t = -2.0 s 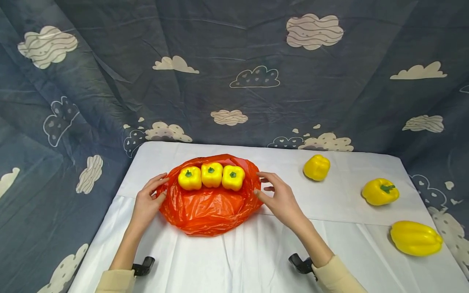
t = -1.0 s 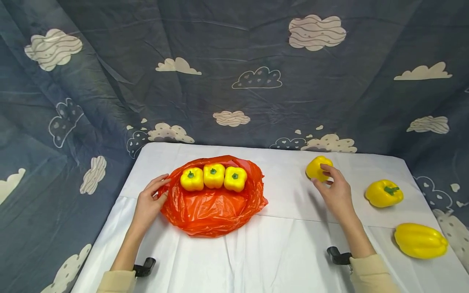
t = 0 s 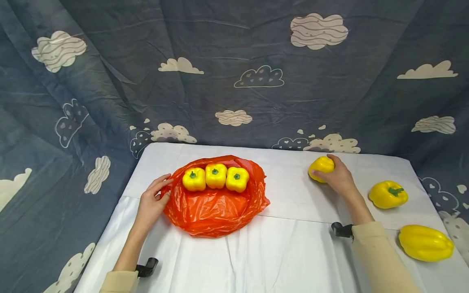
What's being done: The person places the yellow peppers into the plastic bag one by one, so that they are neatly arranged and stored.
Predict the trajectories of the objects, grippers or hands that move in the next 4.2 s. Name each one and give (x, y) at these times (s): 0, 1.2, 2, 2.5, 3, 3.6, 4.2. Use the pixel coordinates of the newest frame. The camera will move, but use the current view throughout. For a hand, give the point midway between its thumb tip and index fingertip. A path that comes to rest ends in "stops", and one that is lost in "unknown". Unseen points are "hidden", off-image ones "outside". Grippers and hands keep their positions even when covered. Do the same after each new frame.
yellow bell pepper: (321, 169) (318, 175) (315, 181) (308, 189) (301, 183) (286, 181) (261, 185)
right hand: (327, 163) (325, 171) (322, 178) (316, 186) (311, 180) (294, 179) (270, 182)

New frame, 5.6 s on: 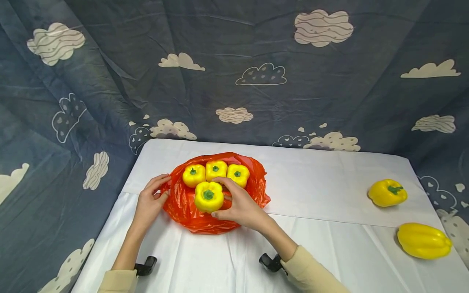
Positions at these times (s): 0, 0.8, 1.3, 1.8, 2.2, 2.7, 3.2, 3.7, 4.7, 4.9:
yellow bell pepper: (209, 197) (196, 201) stops
right hand: (219, 196) (206, 200) (207, 199) (205, 198) (205, 197) (207, 197) (208, 198) (235, 197) (306, 195) (323, 199)

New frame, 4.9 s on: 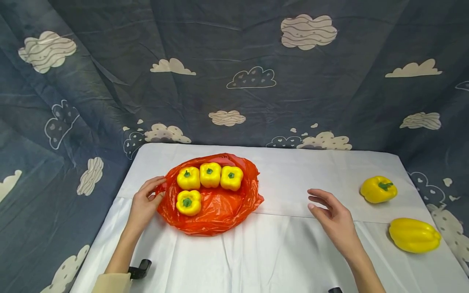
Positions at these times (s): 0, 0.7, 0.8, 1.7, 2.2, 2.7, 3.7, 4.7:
long yellow bell pepper: (414, 235) (414, 235) (414, 235) (430, 248) (435, 252) (432, 252) (384, 224) (320, 202)
right hand: (315, 197) (364, 207) (378, 210) (434, 229) (447, 237) (441, 245) (390, 217) (329, 196)

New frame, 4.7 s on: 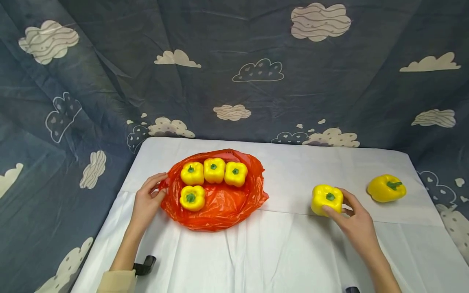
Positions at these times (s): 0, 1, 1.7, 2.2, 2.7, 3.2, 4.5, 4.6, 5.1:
long yellow bell pepper: (327, 201) (287, 193) (279, 183) (264, 176) (242, 181) (226, 187) (214, 192) stops
right hand: (336, 195) (296, 193) (290, 183) (277, 176) (255, 181) (236, 185) (224, 190) (224, 190) (229, 190)

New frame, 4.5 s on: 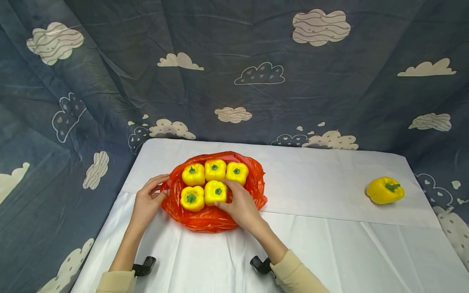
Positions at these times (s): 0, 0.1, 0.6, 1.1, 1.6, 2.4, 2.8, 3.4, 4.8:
right hand: (225, 191) (225, 191) (230, 191) (243, 197) (269, 202) (314, 209) (335, 212) (369, 213) (401, 191)

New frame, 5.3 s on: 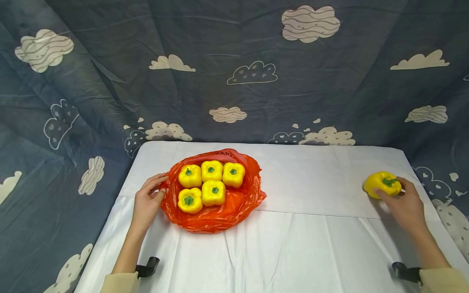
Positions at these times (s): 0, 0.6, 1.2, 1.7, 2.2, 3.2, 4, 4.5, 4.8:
yellow bell pepper: (383, 185) (377, 189) (362, 187) (341, 185) (319, 183) (287, 181) (255, 184) (236, 191) (235, 192)
right hand: (395, 184) (389, 189) (373, 187) (353, 185) (328, 182) (295, 180) (265, 184) (246, 191) (244, 192)

